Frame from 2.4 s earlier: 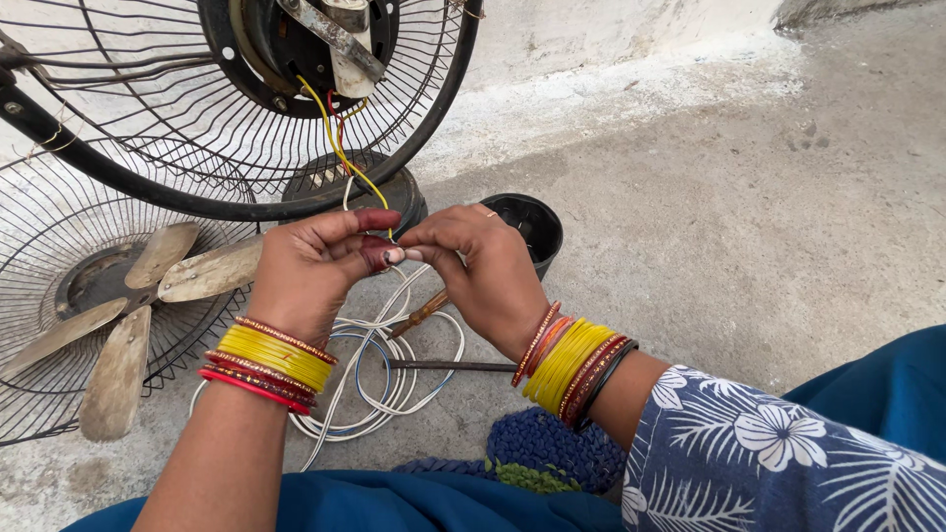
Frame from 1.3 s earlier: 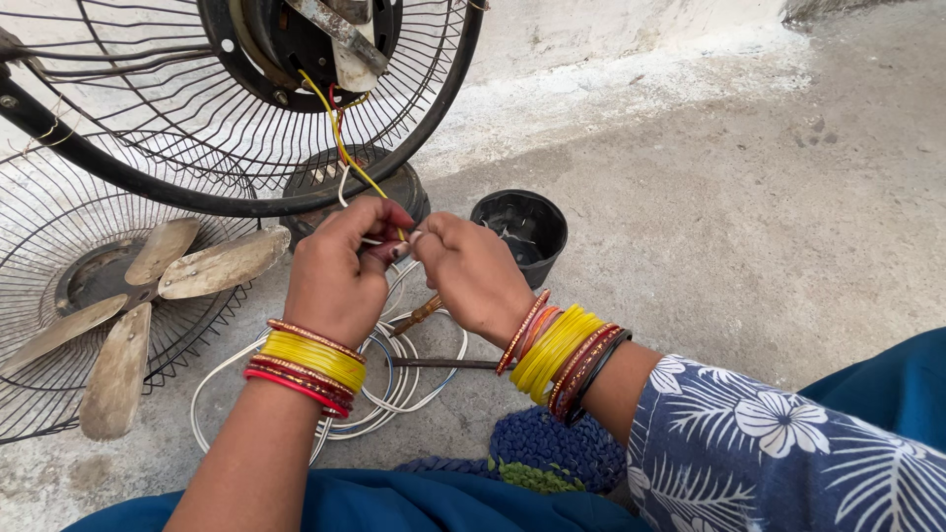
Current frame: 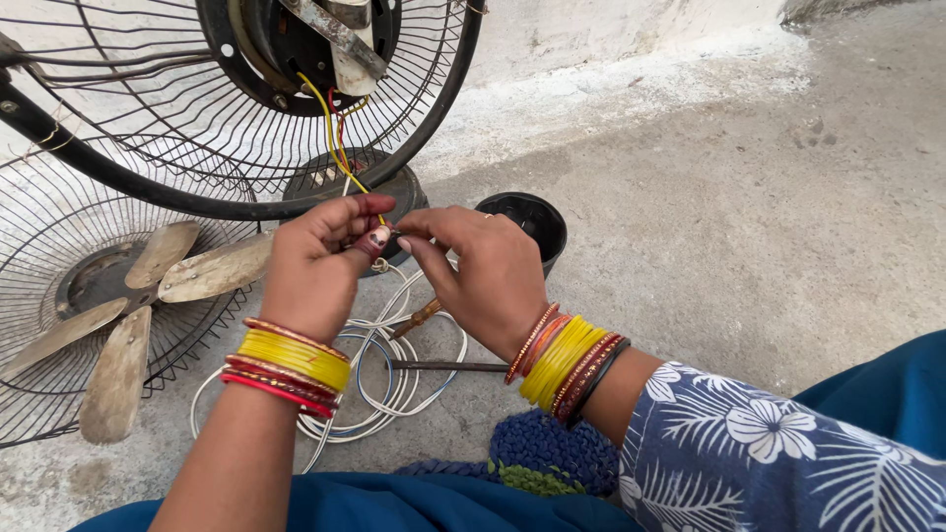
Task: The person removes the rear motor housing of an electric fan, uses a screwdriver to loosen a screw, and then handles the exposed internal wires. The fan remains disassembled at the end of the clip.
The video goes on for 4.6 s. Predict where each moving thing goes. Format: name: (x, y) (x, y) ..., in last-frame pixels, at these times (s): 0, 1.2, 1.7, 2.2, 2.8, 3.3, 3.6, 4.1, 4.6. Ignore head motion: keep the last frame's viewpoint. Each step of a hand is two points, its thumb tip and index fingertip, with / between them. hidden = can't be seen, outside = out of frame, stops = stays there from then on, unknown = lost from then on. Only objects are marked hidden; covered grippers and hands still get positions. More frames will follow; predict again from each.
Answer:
yellow motor wire: (334, 151) (328, 151) (332, 151) (332, 150) (334, 149) (346, 148) (348, 148) (355, 148) (358, 144)
right hand: (404, 242)/(405, 224) (401, 244)/(405, 218) (400, 237)/(402, 225) (408, 244)/(406, 228) (404, 246)/(402, 235) (404, 241)/(401, 228) (401, 244)/(392, 228) (410, 229)/(411, 217) (414, 223)/(411, 221)

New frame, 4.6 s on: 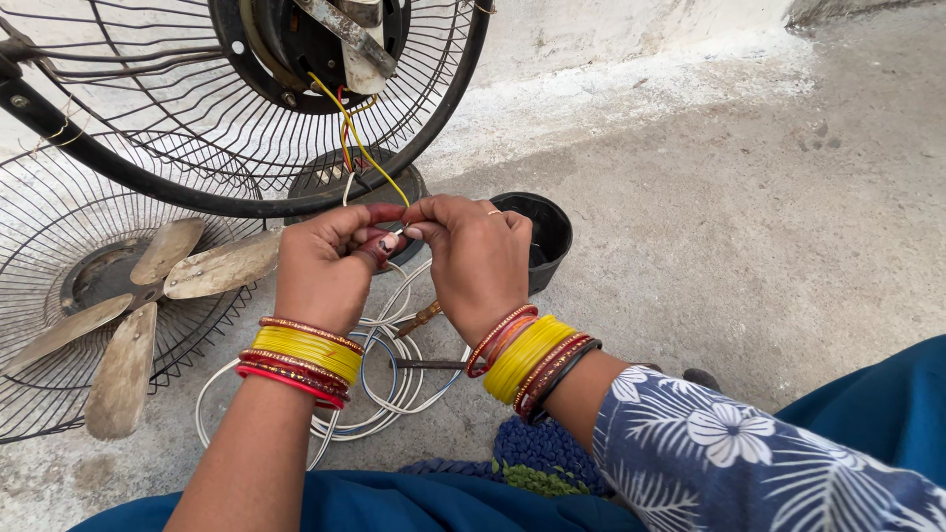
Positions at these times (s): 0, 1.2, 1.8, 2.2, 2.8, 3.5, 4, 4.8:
yellow motor wire: (358, 143) (348, 147) (355, 146) (363, 144) (343, 149) (335, 151) (335, 155) (334, 145)
left hand: (389, 246)/(400, 213) (378, 228)/(375, 230) (372, 212)/(374, 257) (372, 241)/(376, 222) (392, 235)/(393, 222) (379, 249)/(382, 229) (383, 258)/(389, 218) (389, 236)/(391, 211)
right hand: (413, 222)/(410, 221) (392, 220)/(403, 198) (397, 219)/(389, 207) (414, 216)/(417, 197) (400, 231)/(386, 218) (407, 246)/(404, 224) (411, 248)/(409, 246) (408, 236)/(410, 229)

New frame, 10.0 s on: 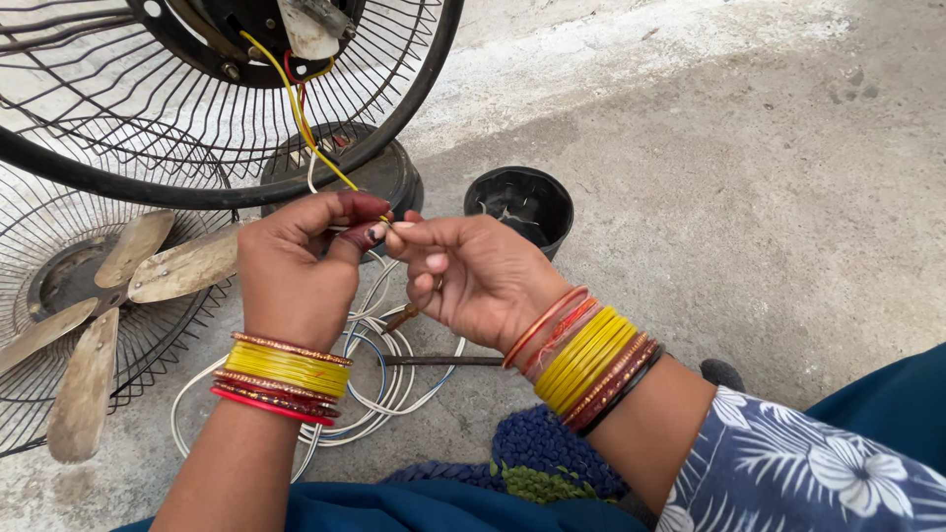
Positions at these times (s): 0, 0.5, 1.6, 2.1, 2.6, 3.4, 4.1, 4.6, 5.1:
yellow motor wire: (303, 130) (299, 133) (299, 130) (299, 132) (305, 131) (308, 134) (318, 134) (324, 136) (321, 126)
left hand: (361, 233)/(377, 208) (369, 237)/(371, 210) (373, 235)/(374, 203) (354, 240)/(371, 208) (373, 235)/(377, 205) (379, 231)/(383, 207) (379, 237)/(389, 204) (387, 234)/(337, 179) (383, 222)/(383, 208)
right hand: (401, 224)/(399, 216) (396, 234)/(390, 223) (397, 224)/(394, 212) (394, 232)/(385, 241) (397, 224)/(399, 220) (411, 208)/(410, 239) (415, 227)/(421, 230) (415, 230)/(412, 254) (358, 180)/(367, 150)

